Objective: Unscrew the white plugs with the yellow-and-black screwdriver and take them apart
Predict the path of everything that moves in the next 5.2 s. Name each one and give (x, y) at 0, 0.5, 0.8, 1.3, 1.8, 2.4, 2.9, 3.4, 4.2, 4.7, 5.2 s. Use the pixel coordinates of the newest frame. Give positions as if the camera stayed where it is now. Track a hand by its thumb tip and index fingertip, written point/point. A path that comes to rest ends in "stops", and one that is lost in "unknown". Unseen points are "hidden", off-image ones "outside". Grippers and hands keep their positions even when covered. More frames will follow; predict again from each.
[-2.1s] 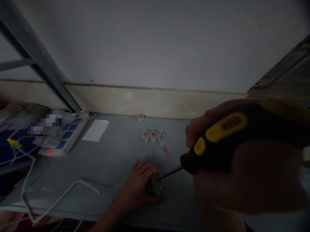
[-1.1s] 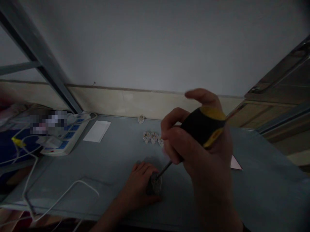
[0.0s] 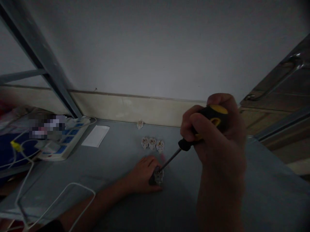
yellow-and-black screwdriver: (194, 134) (196, 133) (180, 130) (177, 127) (183, 126) (180, 126) (178, 128) (177, 128) (183, 128) (196, 134) (194, 136)
left hand: (161, 193)/(161, 169) (160, 192)/(161, 170) (159, 193)/(159, 171) (159, 193)/(159, 170) (157, 189)/(160, 169) stops
right hand: (188, 113)/(210, 105) (195, 114)/(218, 108) (203, 110)/(185, 99) (204, 106)/(184, 97) (209, 106)/(192, 99) (200, 110)/(194, 99) (204, 112)/(187, 103) (201, 113)/(184, 102) (203, 115)/(200, 102) (197, 110)/(228, 109) unknown

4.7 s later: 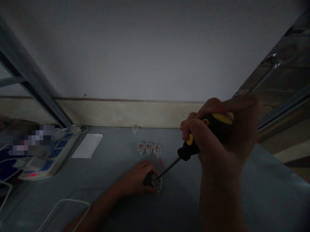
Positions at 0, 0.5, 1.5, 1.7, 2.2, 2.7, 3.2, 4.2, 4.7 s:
yellow-and-black screwdriver: (193, 146) (190, 149) (184, 157) (179, 151) (185, 156) (156, 132) (160, 138) (158, 139) (160, 141)
white plug: (156, 183) (157, 182) (158, 191) stops
left hand: (156, 197)/(157, 176) (156, 197)/(157, 176) (163, 188)/(162, 157) (177, 170)/(166, 148) (187, 164)/(172, 153) (163, 137)/(154, 133) (167, 146)/(160, 138) (164, 151)/(159, 139) (166, 152)/(162, 143)

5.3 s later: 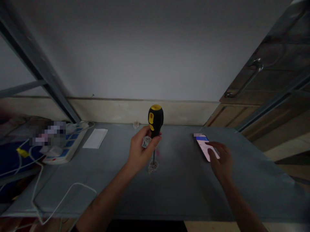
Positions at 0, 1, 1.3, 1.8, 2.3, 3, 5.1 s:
yellow-and-black screwdriver: (155, 128) (170, 130) (169, 133) (200, 144) (184, 144) (189, 143) (173, 137)
white plug: (153, 168) (152, 166) (152, 167) (145, 168) (141, 121) stops
white plug: (146, 142) (146, 142) (146, 142) (146, 142) (146, 142) (141, 139) (151, 173)
left hand: (159, 136)/(160, 131) (150, 174)/(161, 162) (154, 179)/(158, 164) (150, 179)/(153, 161) (145, 122)/(144, 118) (142, 153)/(144, 138) (155, 190)/(157, 169)
right hand: (209, 148)/(206, 144) (187, 116)/(172, 109) (180, 127)/(172, 110) (228, 131)/(215, 131) (196, 128)/(188, 132) (201, 130)/(193, 133) (173, 124)/(189, 116)

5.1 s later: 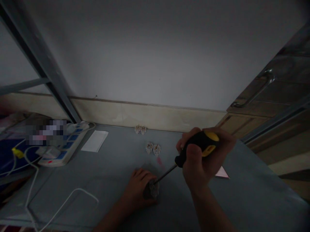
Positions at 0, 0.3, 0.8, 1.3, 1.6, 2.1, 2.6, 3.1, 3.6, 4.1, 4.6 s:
yellow-and-black screwdriver: (185, 156) (171, 156) (174, 156) (176, 154) (178, 154) (182, 157) (180, 156) (178, 153) (181, 152) stops
right hand: (187, 141)/(204, 132) (168, 151)/(177, 129) (173, 152)/(177, 130) (179, 148)/(181, 130) (185, 148)/(184, 131) (181, 150)/(187, 136) (183, 148)/(188, 133) (181, 145)/(182, 128) (195, 143)/(187, 125) (186, 143)/(190, 129) (187, 146)/(190, 125)

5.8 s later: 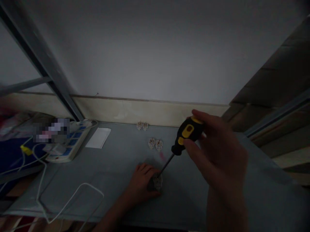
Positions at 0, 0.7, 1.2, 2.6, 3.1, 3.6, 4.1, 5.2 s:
yellow-and-black screwdriver: (182, 141) (187, 142) (211, 137) (179, 145) (177, 143) (180, 142) (181, 142) (193, 144)
right hand: (184, 141)/(194, 114) (202, 139)/(224, 110) (236, 133)/(268, 106) (184, 142)/(190, 121) (186, 136)/(184, 118) (180, 136)/(189, 118) (191, 139)/(195, 116) (206, 141)/(223, 116)

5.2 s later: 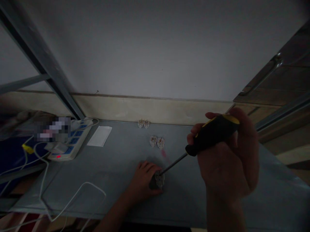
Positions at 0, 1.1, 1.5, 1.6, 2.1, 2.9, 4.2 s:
yellow-and-black screwdriver: (200, 142) (201, 146) (179, 151) (179, 152) stops
white plug: (159, 180) (160, 179) (160, 179) (160, 179) (160, 178) (157, 176) (158, 171)
left hand: (161, 194)/(162, 171) (144, 161)/(147, 160) (148, 162)/(151, 162) (148, 161)/(151, 161) (160, 194)/(157, 167) (157, 190)/(159, 171) (157, 179)/(152, 157)
right hand: (215, 139)/(235, 112) (216, 143)/(234, 140) (192, 149)/(196, 145) (192, 152)/(194, 147) (185, 161)/(187, 153) (154, 176)/(157, 174) (162, 162)/(158, 160)

